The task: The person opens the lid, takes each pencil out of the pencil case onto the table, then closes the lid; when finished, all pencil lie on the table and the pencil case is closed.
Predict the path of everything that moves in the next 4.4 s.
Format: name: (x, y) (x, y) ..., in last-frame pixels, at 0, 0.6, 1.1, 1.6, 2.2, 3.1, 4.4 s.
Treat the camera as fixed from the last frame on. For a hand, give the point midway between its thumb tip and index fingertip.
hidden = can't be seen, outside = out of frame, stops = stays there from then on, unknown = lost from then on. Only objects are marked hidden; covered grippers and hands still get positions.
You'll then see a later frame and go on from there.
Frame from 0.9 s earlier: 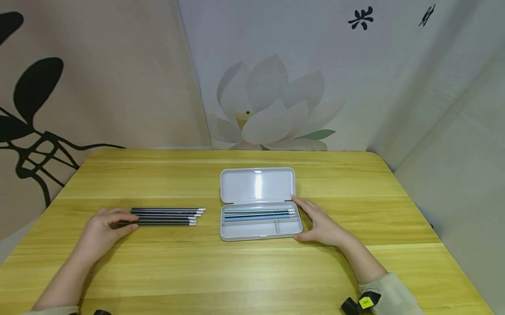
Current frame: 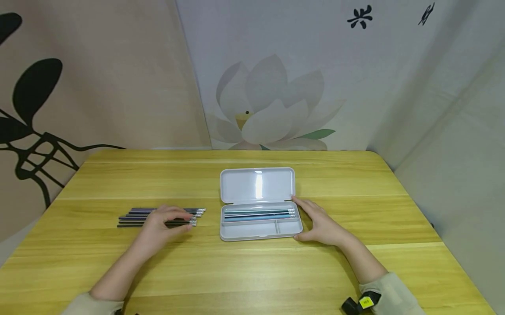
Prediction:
teal pencil: (260, 211) (260, 211) (260, 211) (260, 211) (260, 211) (260, 212) (247, 213)
left hand: (188, 222) (216, 218) (231, 213) (236, 213) (236, 215) (237, 217) (220, 215)

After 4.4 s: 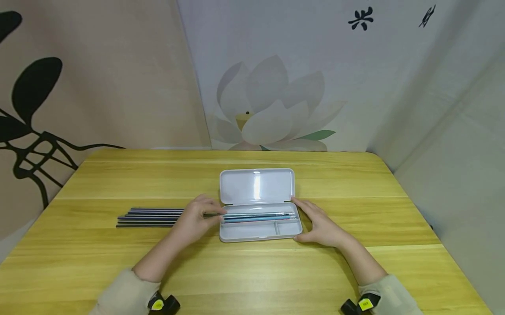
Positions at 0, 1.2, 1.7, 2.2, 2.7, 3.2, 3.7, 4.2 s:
teal pencil: (247, 214) (186, 226) (166, 227) (156, 229) stops
left hand: (220, 215) (161, 227) (141, 229) (132, 228) (131, 228) (132, 226) (143, 224) unknown

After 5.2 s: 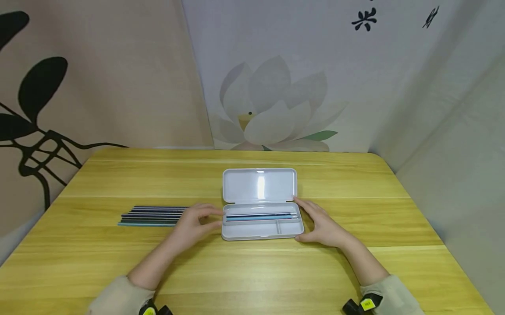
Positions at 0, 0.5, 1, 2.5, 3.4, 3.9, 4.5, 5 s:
dark blue pencil: (261, 215) (261, 215) (261, 215) (262, 215) (246, 213) (218, 220) (185, 223) (172, 227)
left hand: (219, 218) (229, 214) (235, 214) (235, 216) (215, 215) (189, 221) (156, 226) (143, 228)

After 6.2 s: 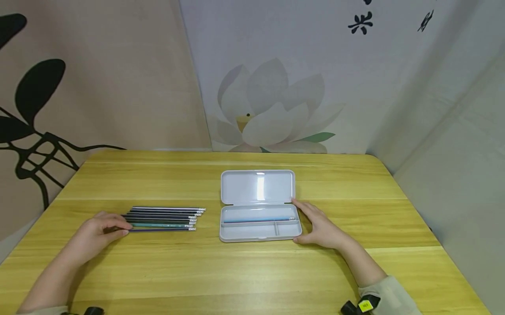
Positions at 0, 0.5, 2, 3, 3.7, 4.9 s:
light blue pencil: (259, 220) (259, 220) (259, 220) (259, 220) (259, 220) (244, 219)
dark striped pencil: (169, 207) (171, 199) stops
left hand: (126, 231) (128, 226) (201, 224) (236, 220) (237, 222) (220, 220)

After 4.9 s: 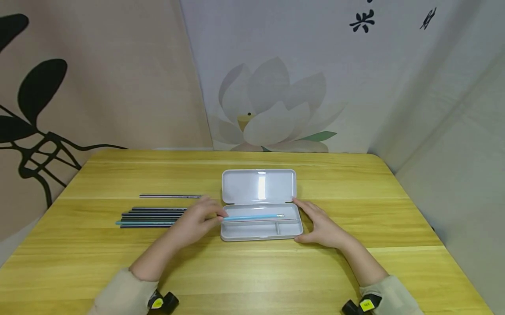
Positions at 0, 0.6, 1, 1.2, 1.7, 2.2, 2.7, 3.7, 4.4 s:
light blue pencil: (245, 218) (215, 226) (194, 230) (185, 231) (163, 231) (153, 231) stops
left hand: (221, 219) (192, 226) (169, 232) (162, 232) (142, 231) (130, 231) (130, 230) (163, 228) (205, 227)

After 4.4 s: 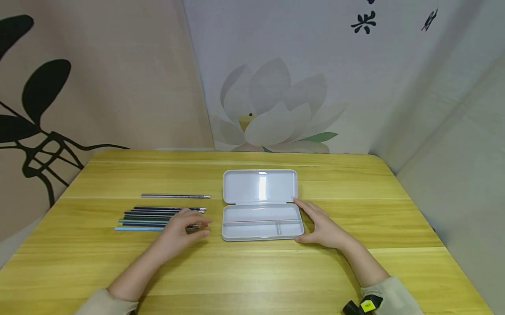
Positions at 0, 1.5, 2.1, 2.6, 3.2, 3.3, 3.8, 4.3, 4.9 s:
red pencil: (261, 220) (261, 221) (262, 220) (260, 218) (245, 216) (241, 216) (216, 223) (191, 228) (169, 230)
left hand: (206, 227) (238, 223) (238, 222) (237, 218) (221, 218) (217, 218) (193, 223) (166, 228) (143, 231)

